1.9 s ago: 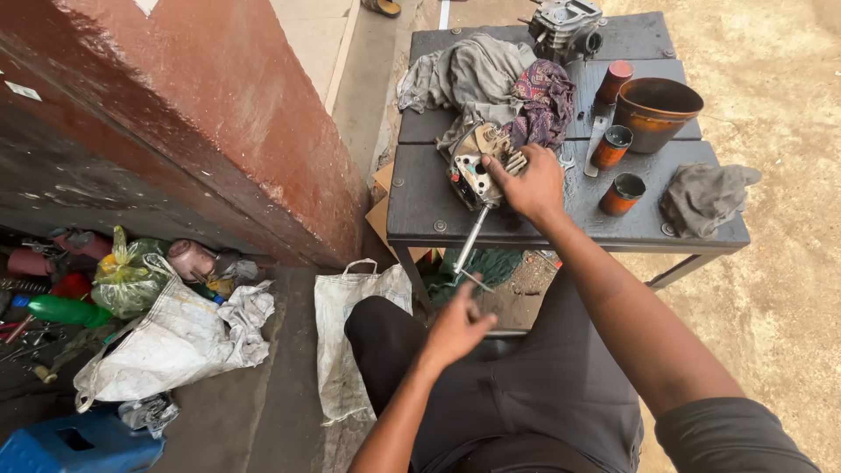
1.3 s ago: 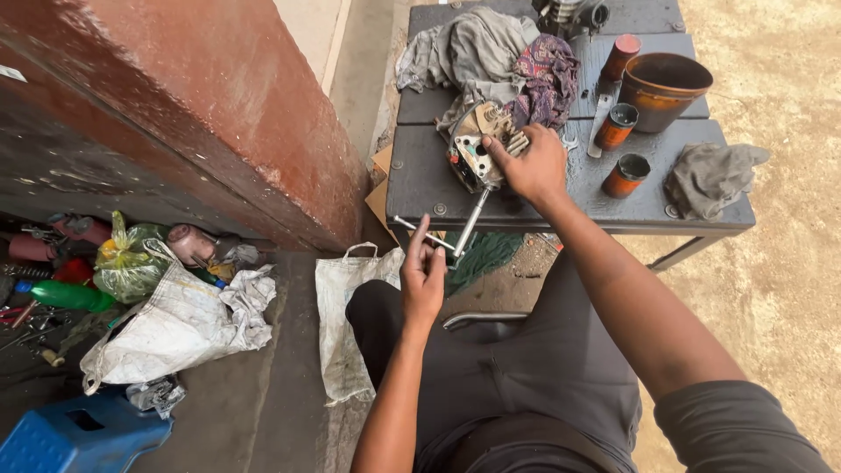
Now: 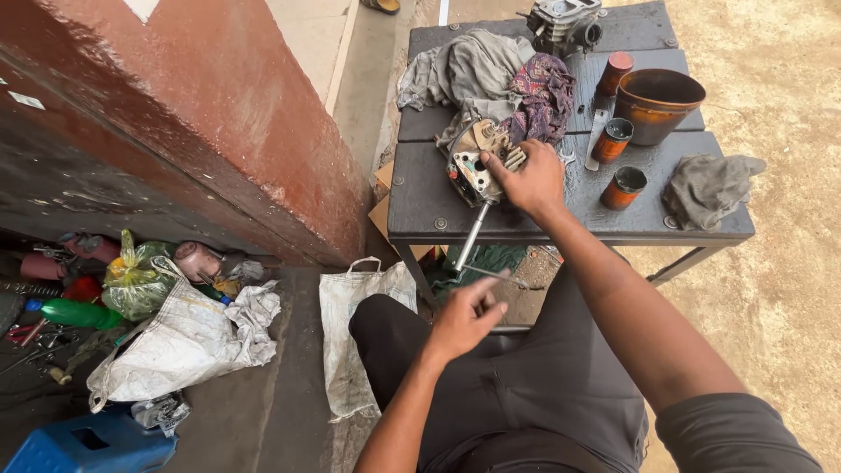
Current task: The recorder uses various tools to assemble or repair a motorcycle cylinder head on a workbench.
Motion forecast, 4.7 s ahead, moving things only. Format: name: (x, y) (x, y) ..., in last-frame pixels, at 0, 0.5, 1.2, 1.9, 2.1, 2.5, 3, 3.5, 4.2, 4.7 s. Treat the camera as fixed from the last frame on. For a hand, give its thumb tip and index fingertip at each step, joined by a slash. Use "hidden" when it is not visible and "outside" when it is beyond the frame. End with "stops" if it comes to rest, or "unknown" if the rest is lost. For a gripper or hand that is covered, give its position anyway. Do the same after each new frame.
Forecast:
left hand: (503, 309)/(508, 272) (465, 273)/(458, 243) (473, 286)/(470, 254) (486, 289)/(484, 251) (486, 309)/(484, 271) (488, 306)/(488, 270) (480, 283)/(472, 247) (468, 294)/(457, 256) (462, 286)/(451, 251) (503, 302)/(498, 260)

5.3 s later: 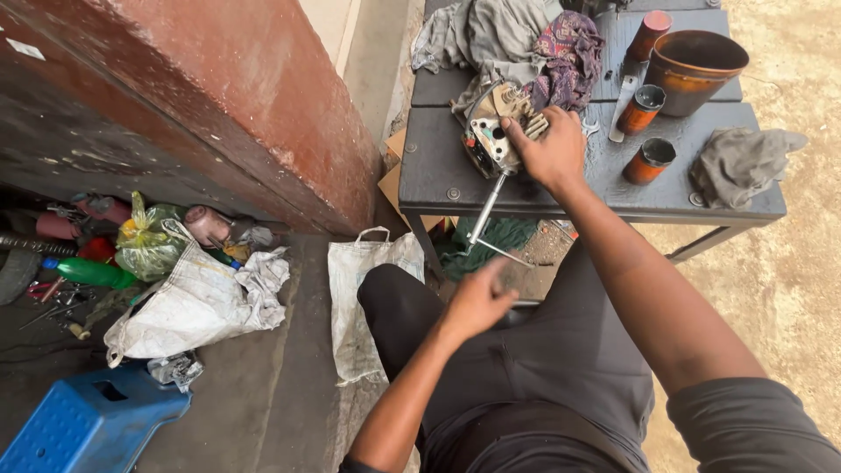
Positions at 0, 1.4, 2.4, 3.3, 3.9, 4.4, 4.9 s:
left hand: (498, 280)/(492, 237) (509, 281)/(509, 243) (476, 270)/(468, 230) (492, 261)/(483, 221) (525, 297)/(526, 260) (470, 247)/(458, 213) (502, 280)/(496, 243)

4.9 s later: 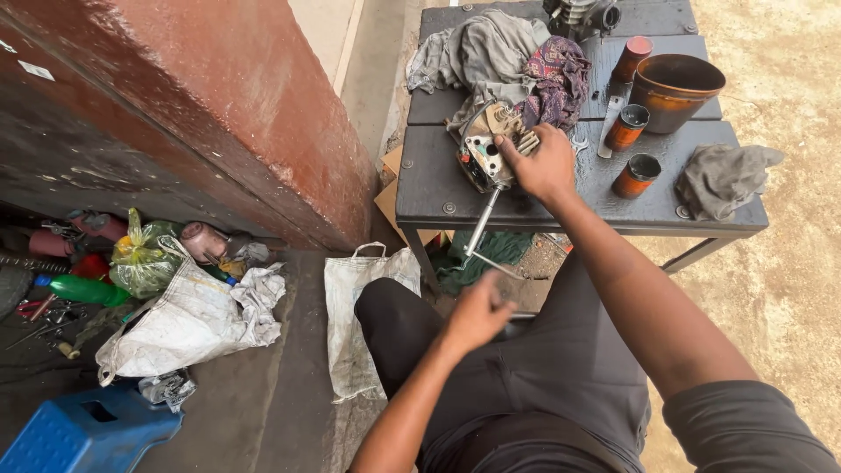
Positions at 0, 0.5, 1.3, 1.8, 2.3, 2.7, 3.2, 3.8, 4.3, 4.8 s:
left hand: (496, 291)/(489, 254) (503, 281)/(499, 254) (448, 258)/(436, 223) (514, 310)/(512, 269) (477, 258)/(467, 226) (457, 252)/(453, 226) (488, 283)/(484, 254) (454, 254)/(452, 228) (522, 298)/(519, 260) (455, 250)/(455, 225)

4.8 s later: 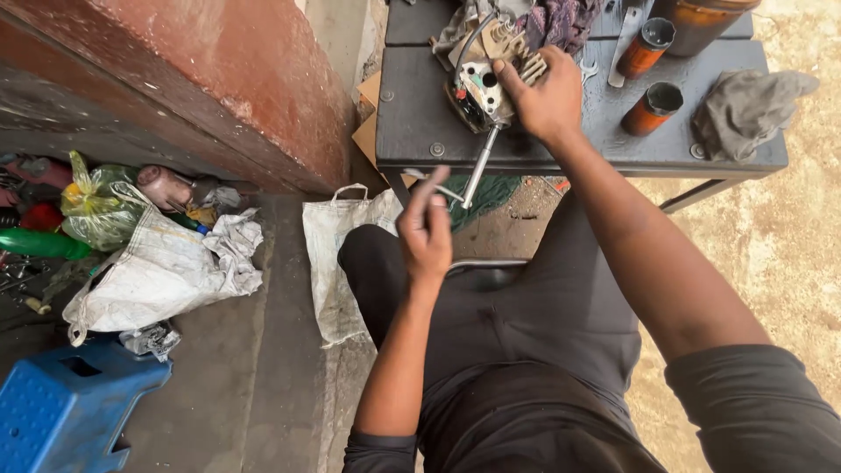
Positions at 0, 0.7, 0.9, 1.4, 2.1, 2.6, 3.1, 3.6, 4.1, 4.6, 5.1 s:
left hand: (442, 196)/(443, 167) (459, 204)/(452, 171) (520, 255)/(525, 217) (444, 207)/(431, 166) (454, 205)/(448, 168) (477, 189)/(475, 176) (473, 187)/(477, 185) (445, 200)/(477, 206) (464, 183)/(488, 198) (452, 196)/(469, 202) (455, 190)/(487, 201)
right hand: (499, 66)/(537, 58) (496, 68)/(530, 59) (493, 71)/(529, 57) (494, 66)/(538, 51) (500, 66)/(539, 57) (494, 73)/(525, 49) (495, 89)/(521, 64) (494, 92)/(523, 65) (497, 90)/(523, 68) (499, 87)/(528, 65) (498, 87)/(530, 65)

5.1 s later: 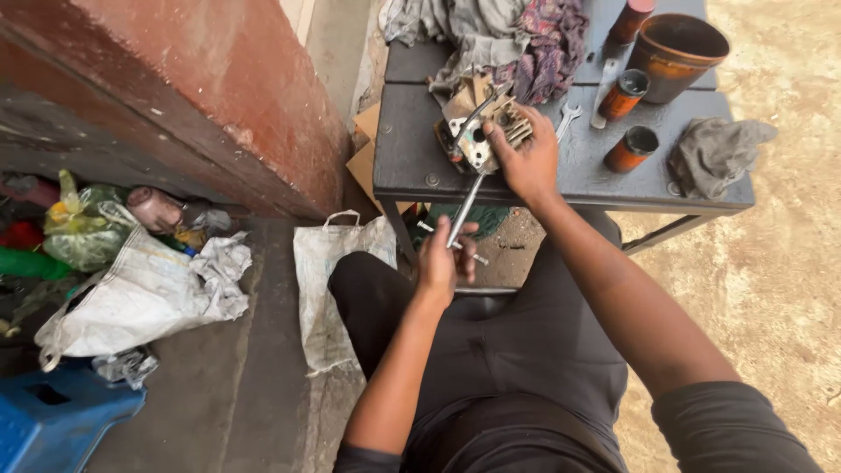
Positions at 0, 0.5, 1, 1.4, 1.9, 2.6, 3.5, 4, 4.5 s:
left hand: (447, 222)/(477, 233) (460, 224)/(461, 223) (445, 227)/(468, 236) (436, 224)/(465, 233) (454, 212)/(462, 222) (480, 263)/(449, 231) (447, 247)/(445, 211) (463, 271)/(455, 246) (502, 275)/(494, 237)

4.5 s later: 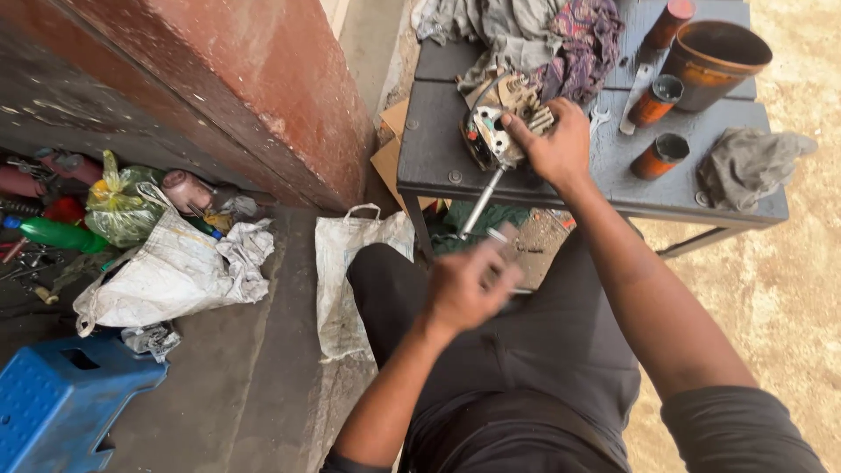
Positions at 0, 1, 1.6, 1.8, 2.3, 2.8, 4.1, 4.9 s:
open-end spanner: (595, 124) (595, 124) (595, 124) (595, 124) (595, 124) hidden (574, 225) (528, 209)
left hand: (515, 271)/(509, 232) (515, 288)/(516, 249) (449, 232)/(436, 199) (501, 260)/(503, 230) (445, 230)/(437, 198) (475, 214)/(474, 204) (485, 221)/(482, 214) (482, 219)/(494, 217)
right hand: (505, 122)/(540, 121) (505, 120)/(543, 110) (507, 118)/(547, 110) (506, 121)/(543, 118) (506, 119)/(545, 110) (516, 149)/(553, 97) (567, 256)/(556, 246) (533, 232)/(521, 228)

